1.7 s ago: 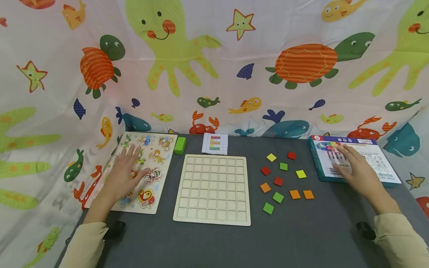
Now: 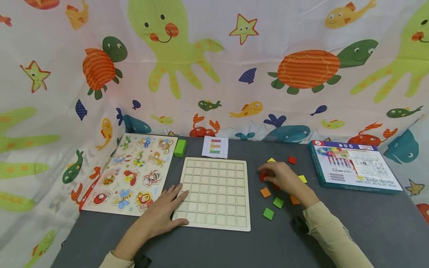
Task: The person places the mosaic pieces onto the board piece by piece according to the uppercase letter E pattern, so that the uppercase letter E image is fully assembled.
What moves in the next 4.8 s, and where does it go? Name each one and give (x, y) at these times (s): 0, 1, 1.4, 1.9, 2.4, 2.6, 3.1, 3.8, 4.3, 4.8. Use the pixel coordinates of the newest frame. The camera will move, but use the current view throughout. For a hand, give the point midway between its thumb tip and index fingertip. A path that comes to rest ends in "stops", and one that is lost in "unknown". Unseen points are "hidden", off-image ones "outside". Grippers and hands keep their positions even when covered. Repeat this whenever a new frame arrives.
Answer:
red square tile: (263, 176) (212, 170) (206, 171) stops
red square tile: (292, 160) (292, 160) (292, 160) (292, 160) (292, 160) (292, 160) (291, 159) (282, 160) (244, 163) (216, 171)
right hand: (262, 175) (212, 166) (205, 167) (211, 167) (267, 158) (286, 154) (289, 156) (280, 156) (243, 160) (215, 166)

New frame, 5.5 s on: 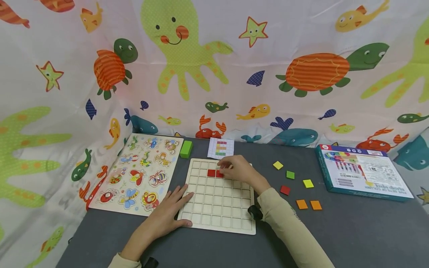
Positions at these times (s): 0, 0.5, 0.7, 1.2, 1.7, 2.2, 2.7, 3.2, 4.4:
red square tile: (285, 190) (285, 190) (285, 190) (285, 190) (269, 182) (241, 174) (228, 175) stops
yellow square tile: (278, 165) (278, 165) (278, 165) (278, 165) (278, 165) (278, 165) (278, 165) (278, 165) (269, 168)
right hand: (222, 168) (270, 176) (280, 181) (282, 187) (267, 178) (240, 169) (226, 169) (232, 166) (266, 162)

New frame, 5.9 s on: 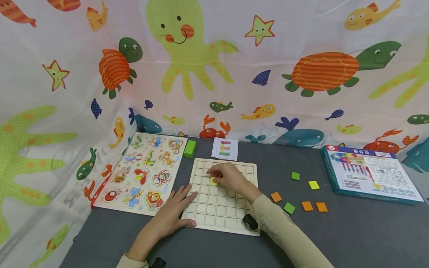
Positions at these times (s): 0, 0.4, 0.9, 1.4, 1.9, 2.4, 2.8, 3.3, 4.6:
orange square tile: (276, 197) (276, 197) (276, 197) (276, 196) (271, 194) (243, 191) (217, 193) (213, 190) (213, 190)
right hand: (211, 176) (218, 174) (263, 184) (274, 194) (267, 190) (242, 188) (216, 188) (212, 184) (296, 188)

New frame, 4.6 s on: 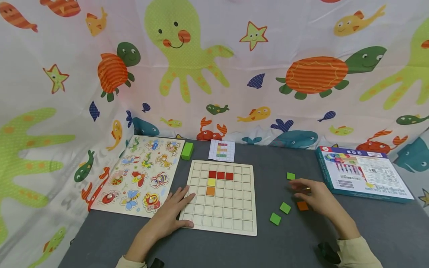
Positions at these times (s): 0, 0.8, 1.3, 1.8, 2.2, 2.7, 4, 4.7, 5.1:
orange square tile: hidden (317, 205) (314, 201) (284, 189) (250, 187) (224, 190) (219, 192) stops
orange square tile: (302, 206) (302, 206) (302, 206) (302, 206) (302, 206) (302, 206) hidden (302, 205) (291, 199)
right hand: (291, 188) (312, 202) (312, 194) (282, 183) (246, 182) (221, 184) (266, 185) (297, 200) (288, 191)

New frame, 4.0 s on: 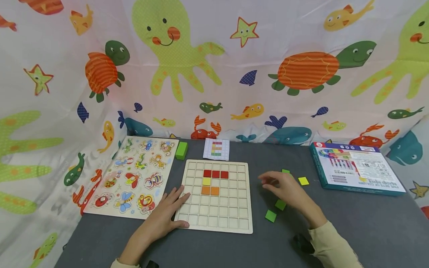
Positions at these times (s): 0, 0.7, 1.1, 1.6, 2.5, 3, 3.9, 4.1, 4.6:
orange square tile: hidden (297, 202) (286, 196) (248, 189) (224, 192) stops
yellow square tile: (304, 181) (304, 181) (304, 181) (304, 181) (304, 181) (304, 181) (302, 181) (303, 181) (294, 183)
right hand: (261, 183) (291, 197) (283, 188) (246, 184) (222, 186) (231, 181) (300, 177) (301, 178) (293, 176)

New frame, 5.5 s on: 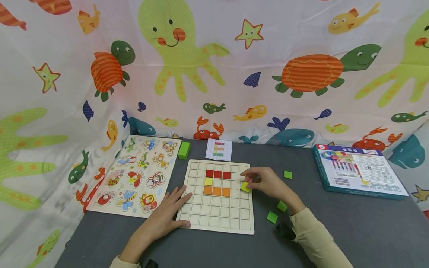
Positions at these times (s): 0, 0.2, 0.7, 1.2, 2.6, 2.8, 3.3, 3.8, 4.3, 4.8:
yellow square tile: (245, 187) (227, 193) (207, 200) stops
green square tile: (288, 174) (288, 174) (288, 174) (288, 174) (284, 178) (264, 182) (234, 189) (206, 204) (205, 210) (205, 209)
right hand: (244, 181) (226, 187) (205, 194) (205, 196) (281, 172) (264, 176) (232, 182) (205, 198) (203, 204) (213, 199)

